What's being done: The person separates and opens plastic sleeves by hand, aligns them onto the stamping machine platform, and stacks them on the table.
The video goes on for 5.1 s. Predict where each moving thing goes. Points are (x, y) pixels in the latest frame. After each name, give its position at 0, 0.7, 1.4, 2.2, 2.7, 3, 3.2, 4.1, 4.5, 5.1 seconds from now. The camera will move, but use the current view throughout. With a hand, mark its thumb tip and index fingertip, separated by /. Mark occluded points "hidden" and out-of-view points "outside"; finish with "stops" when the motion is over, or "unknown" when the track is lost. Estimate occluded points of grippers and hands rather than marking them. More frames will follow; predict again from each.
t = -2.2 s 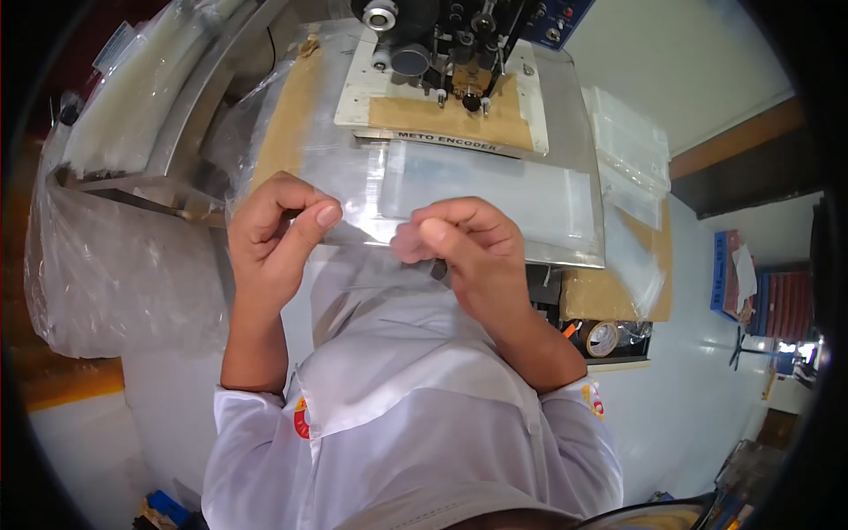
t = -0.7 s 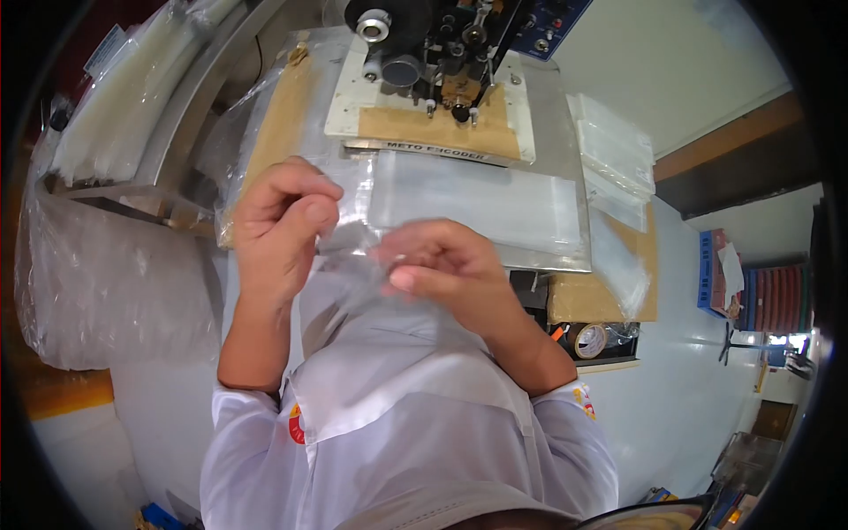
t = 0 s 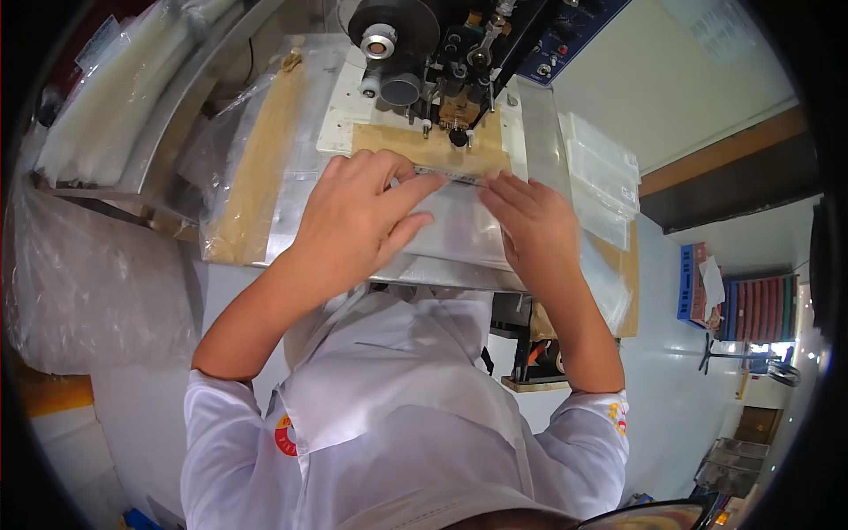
clear plastic sleeve: (444, 189) (454, 152) (601, 196) (608, 286) stops
clear plastic sleeve: (467, 230) (467, 230) (467, 230) (467, 230) (467, 230) (459, 229) (407, 240) (333, 336) (306, 293) (353, 313)
left hand: (422, 218)/(436, 185) (426, 190)/(436, 156) (343, 196)/(340, 161) (352, 208)/(334, 161) (334, 207)/(332, 167) (350, 209)/(344, 171) (327, 231)/(321, 209) (311, 385)/(302, 383) (226, 278)/(223, 269) (253, 269)/(236, 207)
right hand: (512, 223)/(488, 190) (513, 172)/(494, 149) (639, 200)/(628, 166) (618, 259)/(631, 242) (415, 212)/(406, 182) (399, 181)/(394, 166) (409, 226)/(398, 211) (344, 302)/(337, 288) (357, 291)/(338, 282) (367, 374)/(400, 332)

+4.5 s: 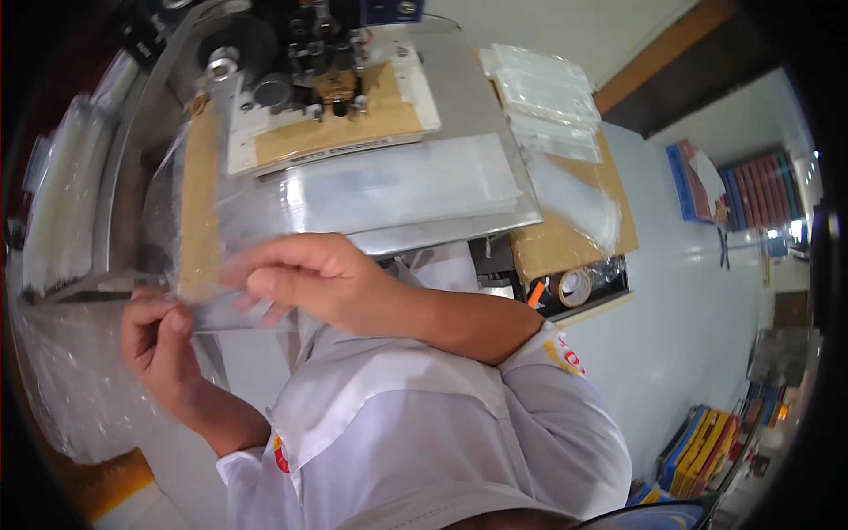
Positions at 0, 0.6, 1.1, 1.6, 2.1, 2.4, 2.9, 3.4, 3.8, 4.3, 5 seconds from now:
clear plastic sleeve: (232, 305) (237, 312) (362, 182) (347, 128) (440, 115) (569, 181) (574, 207) stops
clear plastic sleeve: (400, 185) (400, 185) (400, 185) (400, 185) (400, 185) (400, 185) (400, 185) (212, 348) (247, 174) (220, 201) (277, 299)
left hand: (170, 314)/(168, 307) (151, 298)/(131, 257) (325, 190)/(331, 163) (327, 170)/(330, 139) (276, 164)/(272, 137) (279, 215)/(262, 178) (262, 213)/(242, 180) (168, 359)/(147, 328) (175, 144)/(176, 142) (159, 214)/(160, 206) (223, 280)/(221, 282)
right hand: (253, 289)/(241, 286) (272, 363)/(262, 316) (441, 155)/(395, 144) (447, 125)/(404, 106) (491, 102)/(447, 88) (584, 164)/(572, 140) (575, 137)/(585, 119) (253, 338)/(233, 323) (238, 117)/(235, 117) (201, 136)/(200, 136) (259, 276)/(246, 270)

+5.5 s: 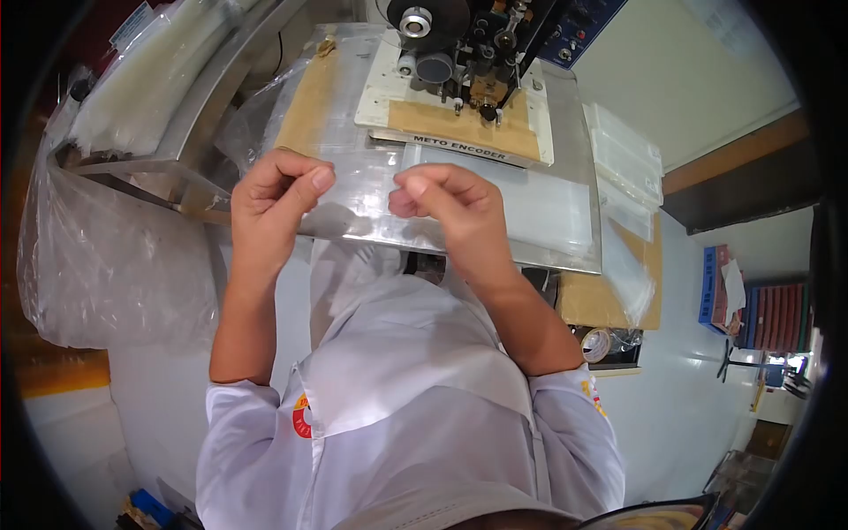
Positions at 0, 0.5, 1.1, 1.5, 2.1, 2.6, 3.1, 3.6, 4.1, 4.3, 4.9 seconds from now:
clear plastic sleeve: (360, 225) (373, 247) (375, 263) (376, 263) (376, 240) (386, 229) (391, 236) (385, 255) (381, 261) stops
left hand: (326, 174)/(324, 178) (375, 207)/(368, 204) (388, 225)/(388, 211) (369, 218)/(365, 211) (374, 179)/(369, 178) (391, 178)/(395, 166) (391, 189)/(384, 182) (396, 204)/(397, 190) (395, 213)/(395, 195) (397, 213)/(399, 196) (405, 222)/(408, 202)
right hand: (415, 182)/(396, 177) (413, 196)/(402, 190) (405, 213)/(388, 208) (413, 221)/(402, 215) (440, 189)/(429, 196) (450, 184)/(434, 174) (464, 169)/(425, 185) (428, 218)/(409, 220) (421, 229)/(407, 227) (425, 223)/(409, 226) (439, 229)/(422, 242)

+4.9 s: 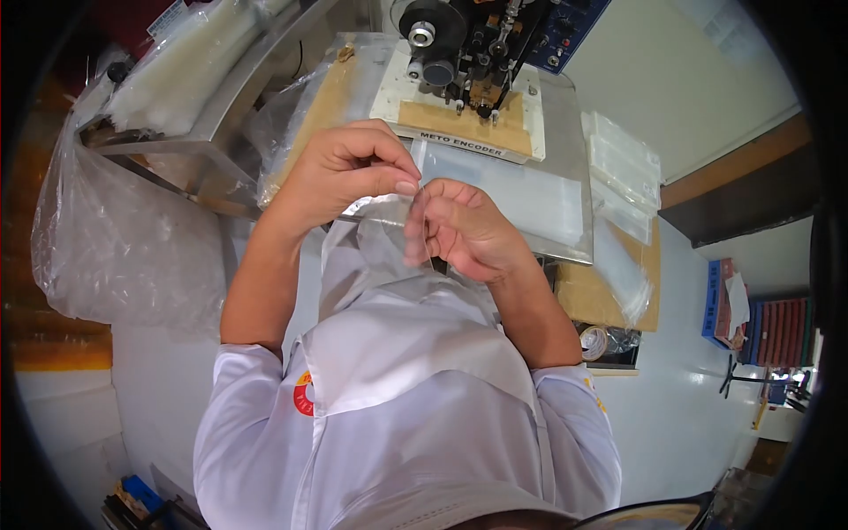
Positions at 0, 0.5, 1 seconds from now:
clear plastic sleeve: (387, 238) (399, 210) (416, 197)
left hand: (406, 189)/(409, 174) (417, 160)/(425, 141) (380, 207)/(395, 188)
right hand: (434, 198)/(420, 211) (437, 178)/(426, 181) (445, 162)/(439, 166)

